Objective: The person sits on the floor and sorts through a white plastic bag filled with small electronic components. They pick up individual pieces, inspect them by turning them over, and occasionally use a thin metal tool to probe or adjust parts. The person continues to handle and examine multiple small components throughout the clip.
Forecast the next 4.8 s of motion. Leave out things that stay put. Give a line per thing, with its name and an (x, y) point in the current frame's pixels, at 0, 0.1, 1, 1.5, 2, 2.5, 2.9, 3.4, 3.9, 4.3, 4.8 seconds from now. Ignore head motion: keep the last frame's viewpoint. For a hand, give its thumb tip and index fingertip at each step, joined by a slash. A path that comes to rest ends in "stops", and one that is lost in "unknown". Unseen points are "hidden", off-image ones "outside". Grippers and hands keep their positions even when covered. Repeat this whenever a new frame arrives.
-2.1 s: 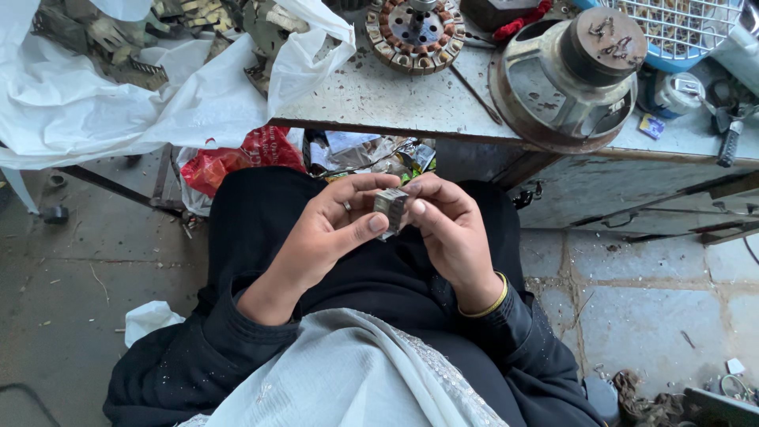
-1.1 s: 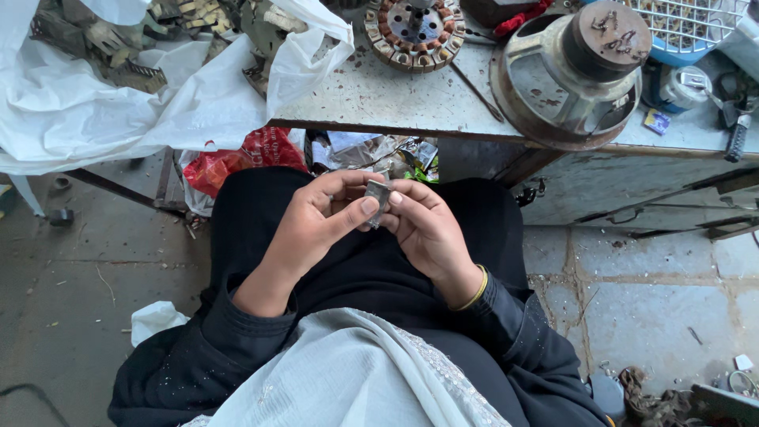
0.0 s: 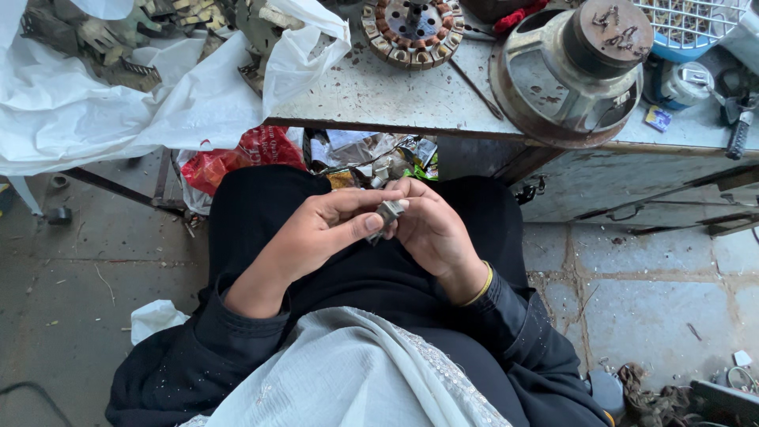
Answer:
small slotted metal component: (385, 217) (387, 213) (382, 228) (381, 195) (381, 190) (374, 186) (375, 185) (375, 180) (375, 188) (334, 166) (349, 173)
left hand: (375, 219)/(394, 196) (372, 214)/(396, 197) (366, 236)/(386, 215) (363, 196)/(381, 181) (359, 184)/(387, 182) (355, 184)/(379, 179) (354, 183)/(378, 178) (356, 189)/(374, 164) (371, 206)/(368, 171) (315, 164)/(336, 157) (327, 168)/(354, 162)
right hand: (404, 199)/(396, 198) (404, 200)/(398, 200) (393, 214)/(391, 217) (403, 194)/(400, 194) (406, 187)/(402, 182) (394, 196)/(394, 174) (394, 194)/(397, 175) (413, 180)/(393, 166) (409, 173)/(376, 169) (490, 141)/(455, 127) outside

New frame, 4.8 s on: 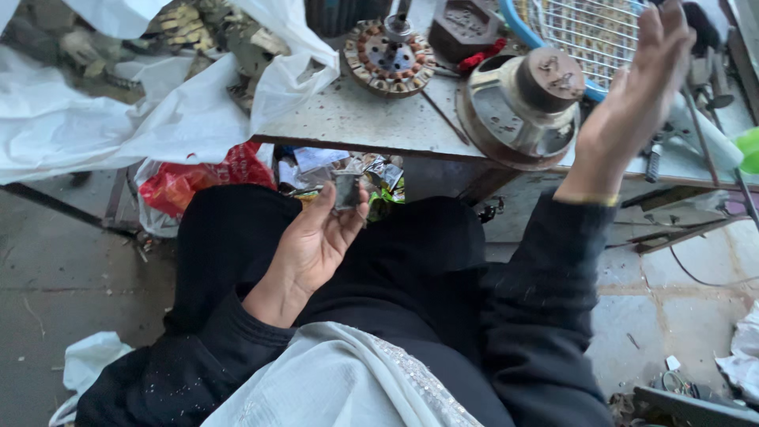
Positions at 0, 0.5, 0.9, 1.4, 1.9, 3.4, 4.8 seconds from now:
small slotted metal component: (345, 190) (374, 198) (386, 213) (390, 220) (387, 220) (406, 250) (385, 227)
left hand: (326, 184)/(349, 180) (361, 217)/(369, 174) (378, 240)/(371, 192) (383, 248)/(382, 194) (375, 240)/(386, 198) (407, 284)/(412, 219) (388, 239)/(384, 206)
right hand: (677, 54)/(678, 6) (377, 247)/(379, 186) (390, 236)/(399, 203) (409, 228)/(413, 220) (406, 234)/(408, 228) (420, 234)/(427, 231) (398, 243)/(406, 235)

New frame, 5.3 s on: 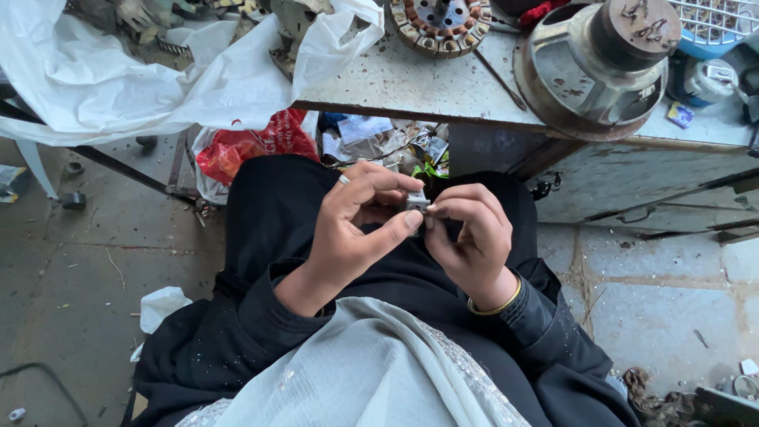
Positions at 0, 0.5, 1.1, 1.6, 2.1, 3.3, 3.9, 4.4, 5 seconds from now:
small slotted metal component: (415, 208) (406, 230) (415, 220) (415, 225) (416, 225) (428, 232) (418, 212) (418, 213) (426, 214)
left hand: (415, 218)/(417, 189) (403, 217)/(420, 206) (412, 215)/(425, 193) (406, 213)/(418, 194) (406, 214)/(416, 199) (416, 222)/(425, 199) (408, 215)/(397, 203) (409, 217)/(402, 206) (412, 207)/(415, 187)
right hand: (430, 213)/(437, 207) (419, 225)/(432, 221) (435, 212)/(440, 204) (423, 210)/(430, 203) (424, 212)/(424, 207) (437, 210)/(446, 212) (430, 210)/(430, 211) (430, 211)/(433, 213) (441, 197)/(446, 197)

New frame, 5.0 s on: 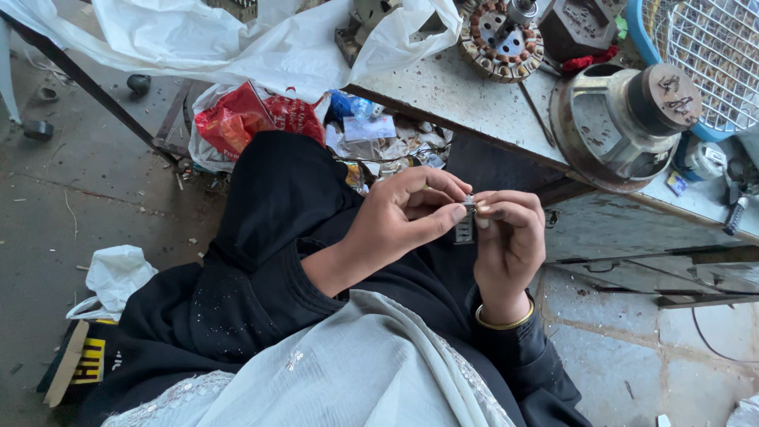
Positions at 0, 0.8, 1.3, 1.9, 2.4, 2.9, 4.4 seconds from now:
small slotted metal component: (465, 222) (454, 209) (457, 215) (451, 223) (451, 224) (448, 221) (450, 236)
left hand: (456, 212)/(461, 194) (448, 206)/(455, 176) (451, 211)/(460, 183) (452, 213)/(461, 193) (448, 214)/(452, 202) (443, 219)/(446, 203) (453, 221)/(463, 206)
right hand: (480, 209)/(487, 210) (466, 215)/(473, 211) (475, 210)/(479, 201) (464, 220)/(469, 210) (456, 222)/(465, 213) (447, 226)/(459, 220) (459, 231)/(468, 218)

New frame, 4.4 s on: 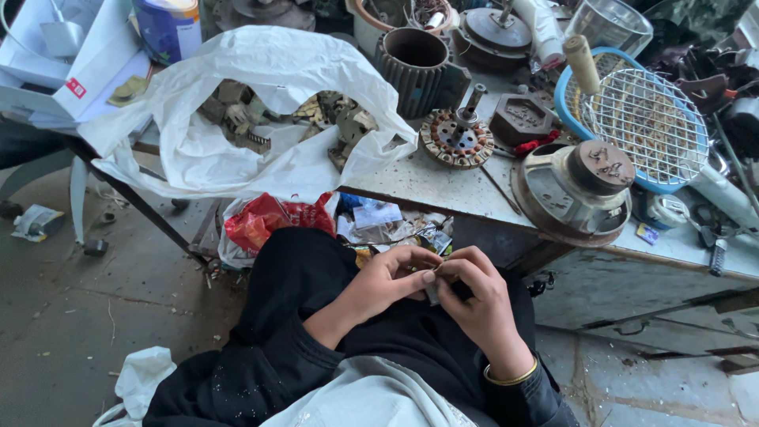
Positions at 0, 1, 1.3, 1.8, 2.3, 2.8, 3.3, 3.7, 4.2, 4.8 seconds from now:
small slotted metal component: (431, 288) (429, 278) (430, 274) (426, 272) (423, 271) (419, 271) (415, 274) (419, 274) stops
left hand: (431, 274)/(440, 262) (421, 270)/(436, 254) (423, 271)/(433, 252) (425, 271)/(431, 250) (414, 263)/(422, 249) (406, 264)/(417, 252) (406, 266)/(418, 257) (408, 270)/(417, 255) (413, 271)/(416, 260) (415, 268)/(414, 260)
right hand: (437, 283)/(442, 270) (437, 275)/(437, 267) (435, 274)/(434, 269) (436, 275)/(434, 271) (432, 268)/(432, 259) (427, 272)/(433, 261) stops

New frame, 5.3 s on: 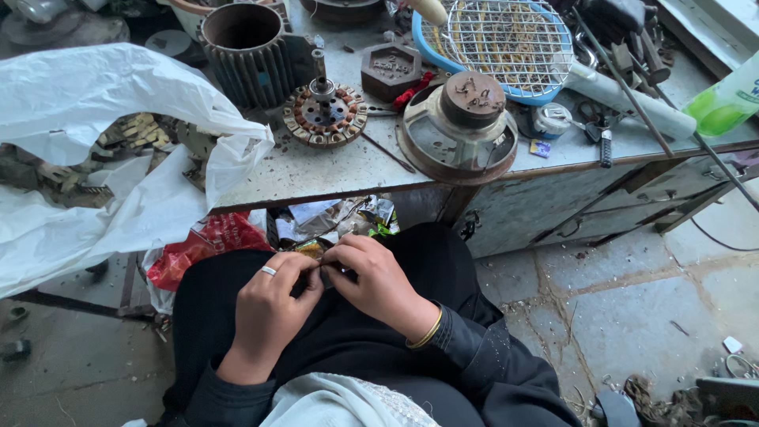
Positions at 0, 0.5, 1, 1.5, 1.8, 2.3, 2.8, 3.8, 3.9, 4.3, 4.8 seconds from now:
small slotted metal component: (324, 275) (320, 271) (319, 280) (326, 275) (318, 268) (312, 267) (316, 265) (312, 267) stops
left hand: (315, 270)/(310, 262) (315, 272)/(307, 250) (314, 266)/(329, 249) (322, 278)/(327, 252) (321, 280)/(315, 251) (315, 284)/(309, 250) (318, 284)/(308, 244) (306, 274)/(314, 249) (304, 276)/(313, 246) (303, 277)/(306, 244) (310, 279)/(303, 246)

